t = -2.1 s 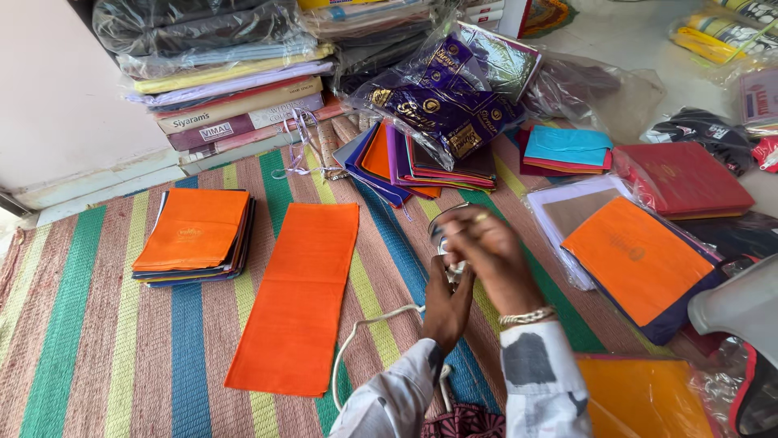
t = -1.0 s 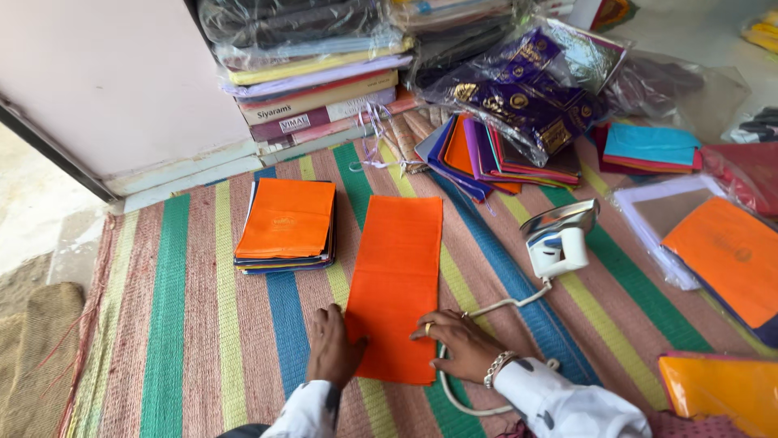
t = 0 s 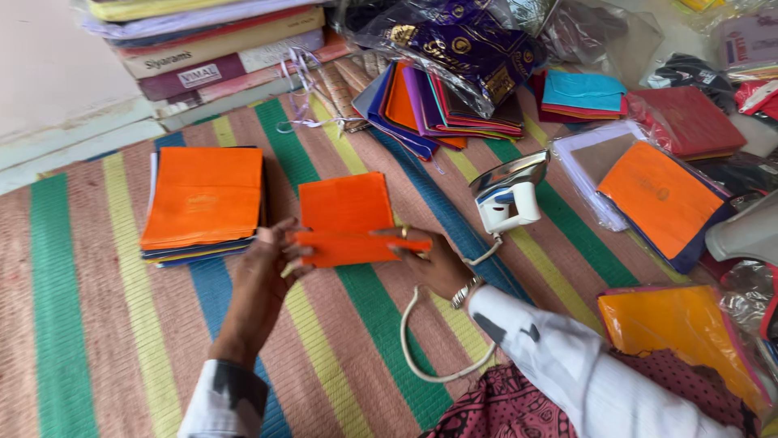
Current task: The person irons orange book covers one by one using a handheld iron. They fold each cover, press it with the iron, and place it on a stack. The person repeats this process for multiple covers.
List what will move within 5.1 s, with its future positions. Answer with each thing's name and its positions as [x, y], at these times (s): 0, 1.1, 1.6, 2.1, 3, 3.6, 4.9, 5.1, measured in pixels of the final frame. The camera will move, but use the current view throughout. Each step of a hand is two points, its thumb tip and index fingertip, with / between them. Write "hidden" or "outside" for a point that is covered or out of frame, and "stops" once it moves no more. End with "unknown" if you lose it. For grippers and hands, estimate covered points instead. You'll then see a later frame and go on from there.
white electric iron: [509, 195] [509, 195] [509, 195] [509, 195] [509, 195] [498, 178] [329, 219] [316, 200]
orange book cover: [350, 224] [349, 208] [348, 207] [348, 210] [355, 214] stops
left hand: [275, 237]/[299, 224] [323, 230]/[318, 205] [318, 226]/[307, 208] [322, 246]/[312, 220] [496, 248]/[470, 215] [506, 242]/[507, 229] [333, 190]/[317, 195] [317, 170]/[300, 179]
right hand: [391, 248]/[378, 237] [381, 202]/[376, 170] [382, 205]/[380, 171] [370, 212]/[368, 183] [453, 206]/[430, 172] [474, 181]/[455, 149] [369, 207]/[369, 174] [368, 211]/[369, 175]

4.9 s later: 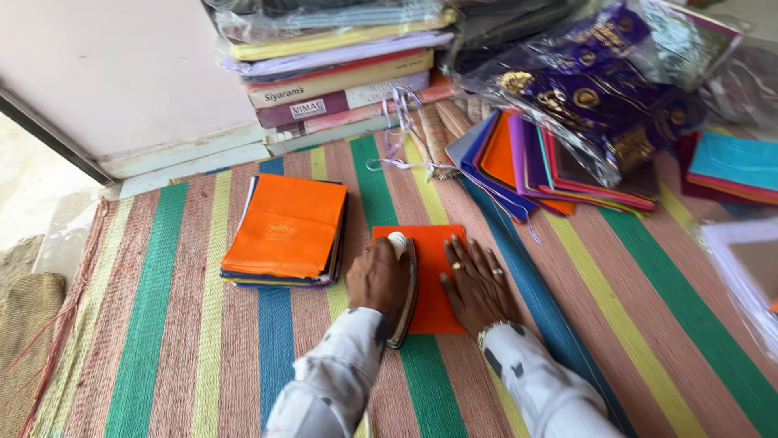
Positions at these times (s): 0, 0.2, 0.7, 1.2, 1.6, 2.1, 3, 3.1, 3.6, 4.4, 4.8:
white electric iron: [399, 282] [390, 257] [387, 291] [398, 282] [407, 269] [417, 292] [439, 262] [442, 264] [445, 287] [435, 261] [387, 315]
left hand: [408, 254]/[391, 255] [396, 228]/[378, 233] [388, 263]/[369, 267] [400, 257]/[383, 259] [409, 240]/[397, 243] [427, 265]/[408, 266] [451, 229]/[433, 234] [450, 229]/[431, 235] [449, 262]/[440, 263] [444, 232]/[425, 235] [392, 286]/[372, 285]
right hand: [444, 278]/[451, 241] [442, 282]/[451, 242] [446, 279]/[452, 245] [447, 278]/[452, 243] [455, 278]/[458, 249] [461, 279]/[460, 252] [487, 278]/[485, 246] [492, 275]/[487, 245] [494, 276]/[487, 242] [473, 266]/[481, 242] [448, 280]/[453, 252]

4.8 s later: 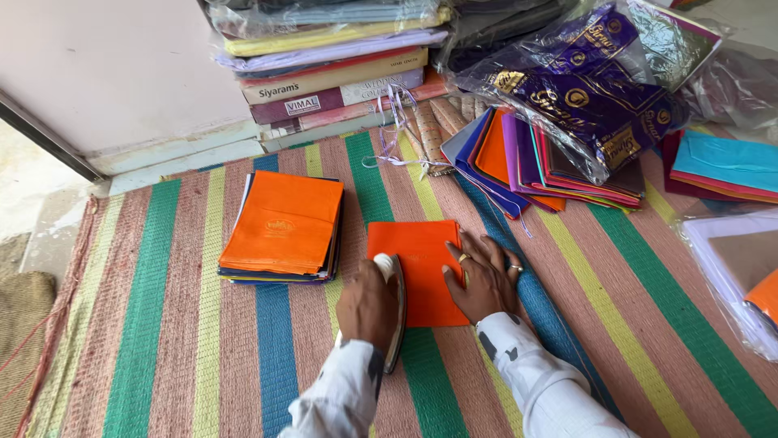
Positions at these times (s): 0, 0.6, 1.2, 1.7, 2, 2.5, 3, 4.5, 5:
white electric iron: [387, 304] [376, 280] [352, 303] [310, 272] [287, 266] [287, 260] [336, 297] [406, 257] [423, 272]
orange book cover: [419, 273] [419, 273] [409, 285] [394, 266] [408, 259] [429, 290] stops
left hand: [393, 275]/[373, 275] [383, 250]/[363, 251] [359, 296]/[337, 296] [311, 271]/[284, 300] [288, 270]/[265, 294] [289, 259]/[263, 292] [344, 283]/[325, 286] [414, 226]/[396, 229] [434, 243]/[417, 240]
right hand: [447, 270]/[451, 242] [445, 271]/[451, 242] [419, 347]/[420, 310] [441, 295]/[425, 284] [443, 201]/[440, 197] [457, 229]/[454, 212] [453, 298]/[456, 266] [465, 298]/[476, 256] [464, 296]/[482, 255]

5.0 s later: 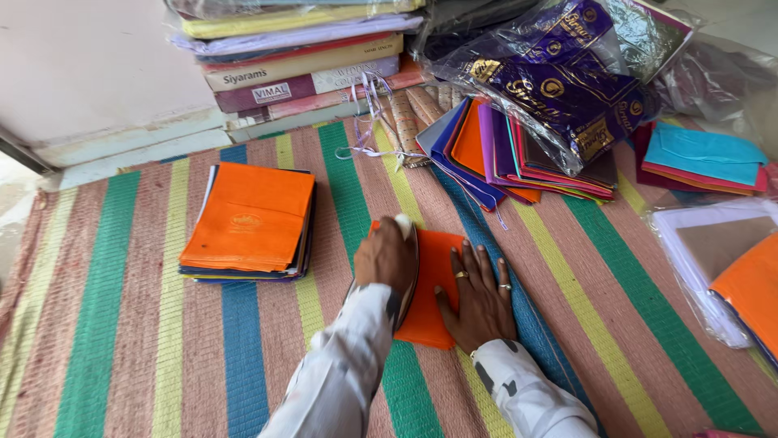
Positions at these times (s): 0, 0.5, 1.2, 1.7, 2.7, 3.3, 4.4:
white electric iron: [399, 265] [414, 291] [428, 290] [434, 299] [395, 285] [401, 329] [627, 241]
left hand: [409, 236]/[392, 233] [429, 271]/[410, 268] [445, 269]/[430, 265] [454, 279]/[436, 276] [402, 255]/[386, 253] [417, 307]/[395, 302] [646, 260]/[624, 259]
right hand: [440, 288]/[458, 247] [456, 282]/[466, 248] [485, 285]/[499, 245] [497, 286]/[499, 247] [446, 288]/[452, 252] [450, 279]/[451, 251] [738, 238]/[716, 234]

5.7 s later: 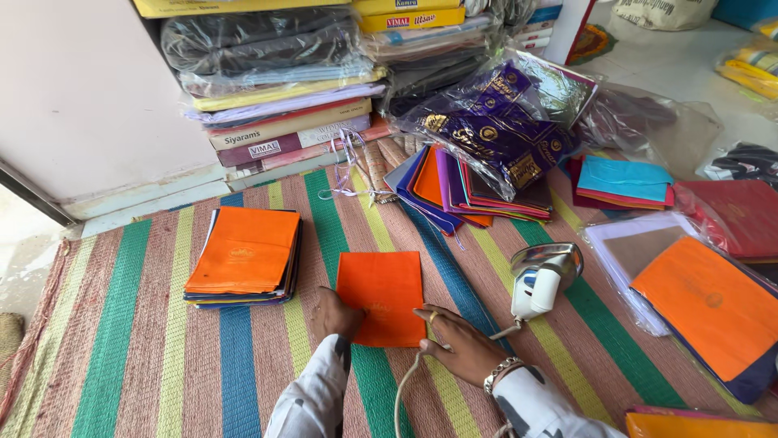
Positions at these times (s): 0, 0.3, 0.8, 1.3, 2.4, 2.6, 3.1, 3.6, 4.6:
orange book cover: [381, 298] [392, 255] [450, 301] [430, 321] [336, 312] [297, 307] [236, 248] [231, 248] [224, 242]
left hand: [364, 310]/[332, 295] [380, 292]/[377, 272] [453, 313]/[397, 248] [449, 420]/[445, 319] [282, 325]/[289, 309] [257, 311]/[269, 297] [196, 254]/[184, 238] [186, 263]/[173, 246] [193, 263]/[178, 253]
right hand: [421, 345]/[419, 310] [427, 316]/[438, 275] [476, 291]/[457, 281] [480, 286]/[440, 281] [382, 309]/[387, 282] [333, 292]/[340, 259] [277, 244]/[302, 208] [288, 235]/[302, 204] [277, 217]/[277, 202]

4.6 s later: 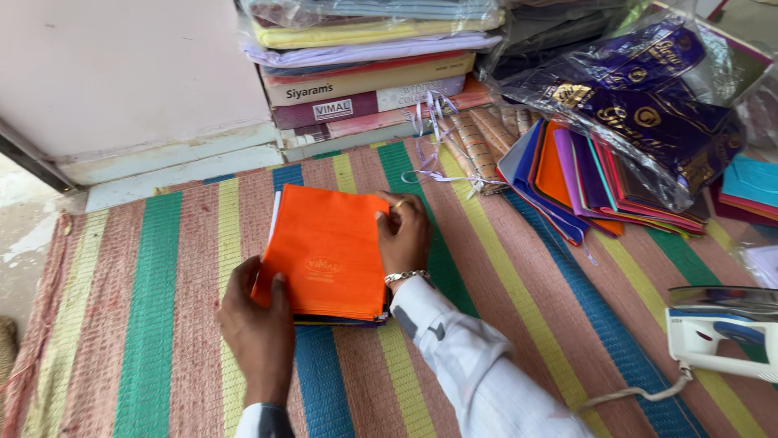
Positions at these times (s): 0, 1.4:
orange book cover: [326, 252] [342, 253]
left hand: [279, 277]/[256, 261] [333, 271]/[291, 233]
right hand: [377, 215]/[379, 195] [360, 250]/[390, 216]

